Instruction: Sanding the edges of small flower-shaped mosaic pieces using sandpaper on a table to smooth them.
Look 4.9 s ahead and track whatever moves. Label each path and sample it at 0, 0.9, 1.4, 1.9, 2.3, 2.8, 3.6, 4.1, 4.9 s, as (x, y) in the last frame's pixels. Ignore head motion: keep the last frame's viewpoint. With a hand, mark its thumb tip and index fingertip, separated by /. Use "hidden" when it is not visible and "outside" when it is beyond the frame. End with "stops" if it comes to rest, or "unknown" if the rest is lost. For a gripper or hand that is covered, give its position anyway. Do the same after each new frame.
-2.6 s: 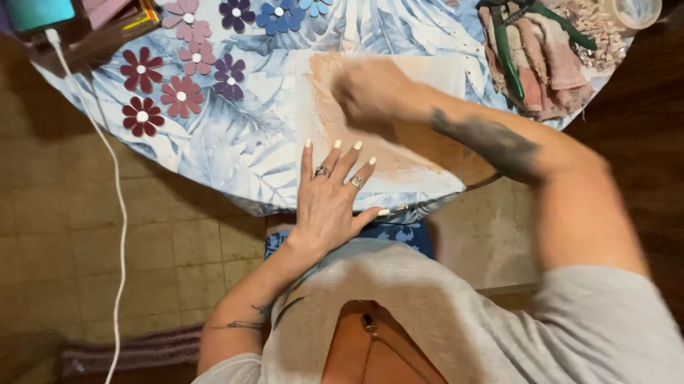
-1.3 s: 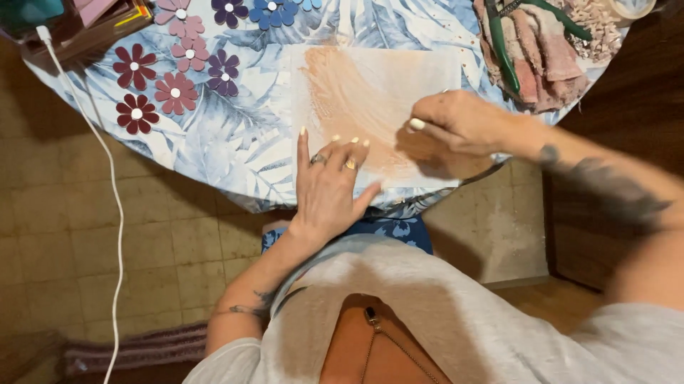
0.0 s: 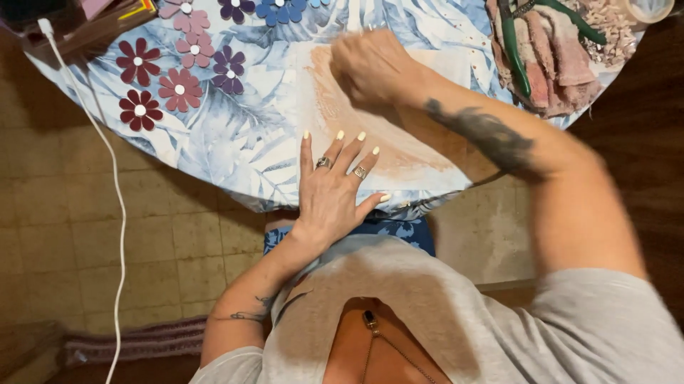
left hand: (382, 194)/(376, 155) (401, 154)/(404, 118) (399, 150)/(392, 125) (397, 143)/(395, 135) (395, 146)/(394, 135) (393, 151)/(397, 124) (378, 187)/(376, 153) (381, 196)/(374, 155) (383, 194)/(373, 155)
right hand: (344, 61)/(352, 71) (405, 122)/(397, 135) (405, 130)/(400, 152) (404, 138)/(400, 155) (405, 129)/(401, 149) (399, 139)/(398, 157) (380, 132)/(386, 134) (423, 154)/(434, 154) (466, 124)/(479, 122)

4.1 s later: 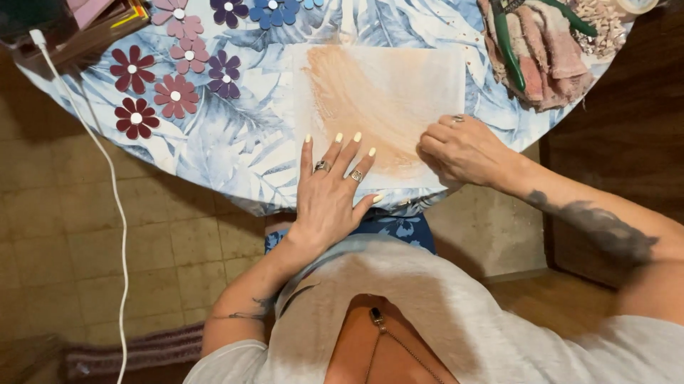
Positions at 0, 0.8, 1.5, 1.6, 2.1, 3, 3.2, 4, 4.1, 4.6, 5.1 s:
small mauve petal tile: hidden hidden (392, 135) (391, 136) hidden hidden hidden (370, 130) (371, 133) hidden hidden
left hand: (380, 196)/(372, 156) (382, 194)/(371, 156) (385, 153)/(395, 115) (385, 153)/(394, 116) (372, 184)/(372, 156) (373, 191)/(368, 156) (372, 186)/(364, 155) (373, 134)/(371, 130) (375, 138)/(373, 131) (370, 182)/(363, 150) (374, 193)/(362, 148)
right hand: (420, 153)/(431, 152) (461, 122)/(473, 120) (393, 135)/(388, 152) (393, 139)/(387, 156) (411, 155)/(417, 157) (360, 123)/(366, 124) (357, 94)/(356, 96) (379, 122)/(376, 133) (376, 125)/(381, 138) (392, 144)/(400, 141) (380, 142)/(395, 120)

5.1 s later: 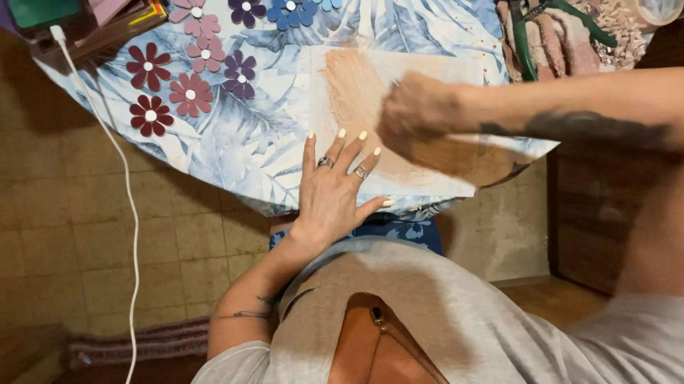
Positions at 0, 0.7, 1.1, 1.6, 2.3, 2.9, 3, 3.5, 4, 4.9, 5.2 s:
small mauve petal tile: hidden hidden (396, 132) (402, 140) (402, 142) hidden hidden hidden hidden (410, 141) (412, 146)
left hand: (387, 199)/(377, 154) (402, 121)/(405, 130) (392, 113)/(412, 124) (394, 146)/(406, 125) (398, 148)/(403, 134) (397, 177)/(394, 149) (398, 179)/(395, 149) (405, 186)/(394, 149) (404, 174)/(399, 131) (403, 159)/(408, 124) (404, 159)/(411, 129)
right hand: (394, 147)/(410, 126) (401, 133)/(387, 141) (400, 133)/(389, 150) (412, 133)/(403, 149) (408, 139)/(400, 148) (398, 111)/(406, 112) (419, 141)/(428, 140) (363, 82)/(373, 75) (436, 135)/(442, 137) (412, 133)/(416, 148) (412, 140)/(415, 150)

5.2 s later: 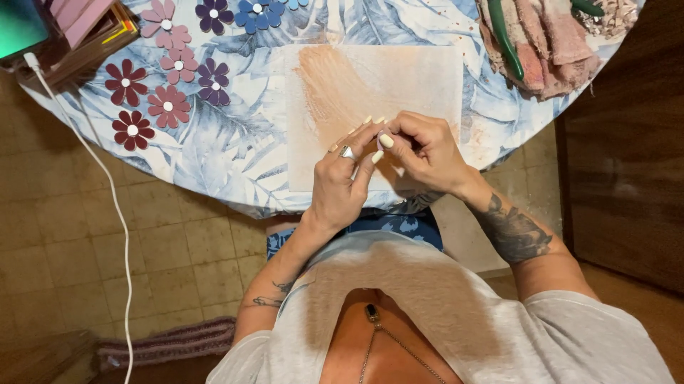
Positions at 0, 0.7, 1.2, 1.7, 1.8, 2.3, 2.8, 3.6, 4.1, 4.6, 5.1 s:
small mauve petal tile: (382, 140) (380, 141) hidden hidden hidden hidden (381, 116) (381, 119) (378, 127) hidden hidden
left hand: (376, 153)/(379, 123) (370, 146)/(374, 141) (384, 175)/(371, 140) (389, 190)/(376, 144) (389, 190)/(375, 145) (390, 191)/(376, 144) (377, 153)/(370, 109) (377, 153)/(378, 113) (380, 163)/(375, 123) (386, 172)/(382, 141) (386, 174)/(381, 142)
right hand: (380, 134)/(385, 144) (390, 127)/(393, 152) (378, 119)/(385, 121) (411, 110)/(403, 101) (433, 109)/(433, 109) (430, 117)/(420, 105) (385, 111)/(393, 124) (394, 109)/(393, 129) (378, 117)/(386, 133) (401, 109)/(411, 108) (426, 129)/(437, 129)

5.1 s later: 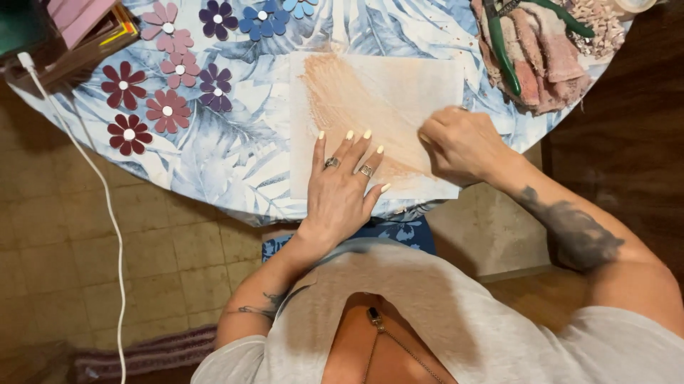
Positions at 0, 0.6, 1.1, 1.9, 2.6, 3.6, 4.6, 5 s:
small mauve petal tile: hidden (384, 143) (384, 142) (356, 141) (215, 92) (154, 23) (180, 24) (180, 24)
small mauve petal tile: (171, 12) (171, 12) (171, 12) (171, 12) (171, 12) (171, 12) (287, 77) (363, 110)
left hand: (386, 184)/(382, 152) (389, 157)/(388, 123) (385, 157)/(389, 129) (354, 149)/(352, 128) (212, 99)/(212, 92) (192, 107)/(191, 92) (278, 108)/(266, 86) (358, 121)/(355, 111)
right hand: (425, 140)/(435, 140) (382, 137)/(385, 154) (392, 132)/(392, 155) (356, 132)/(363, 144) (218, 89)/(215, 82) (164, 22)/(162, 8) (301, 68)/(290, 66) (377, 103)/(372, 105)

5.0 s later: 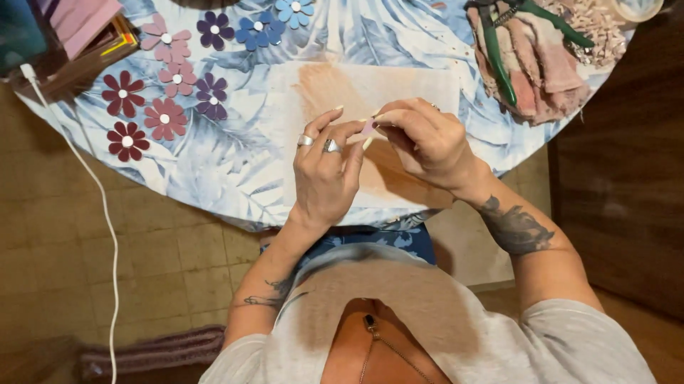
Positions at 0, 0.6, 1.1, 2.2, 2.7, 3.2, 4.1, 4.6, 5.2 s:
small mauve petal tile: (369, 127) (395, 133) (387, 140) hidden hidden hidden hidden (408, 170) hidden
left hand: (363, 138)/(360, 127) (389, 143)/(382, 119) (385, 149)/(382, 131) (393, 210)/(387, 175) (394, 217)/(386, 176) (396, 221)/(389, 178) (396, 210)/(388, 169) (380, 178)/(403, 146) (373, 201)/(368, 159)
right hand: (383, 121)/(378, 124) (407, 128)/(406, 124) (389, 136)/(392, 148) (363, 125)/(374, 122) (422, 175)/(433, 177) (409, 161)/(412, 159) (457, 171)/(459, 176) (410, 161)/(405, 179) (355, 120)/(364, 125)

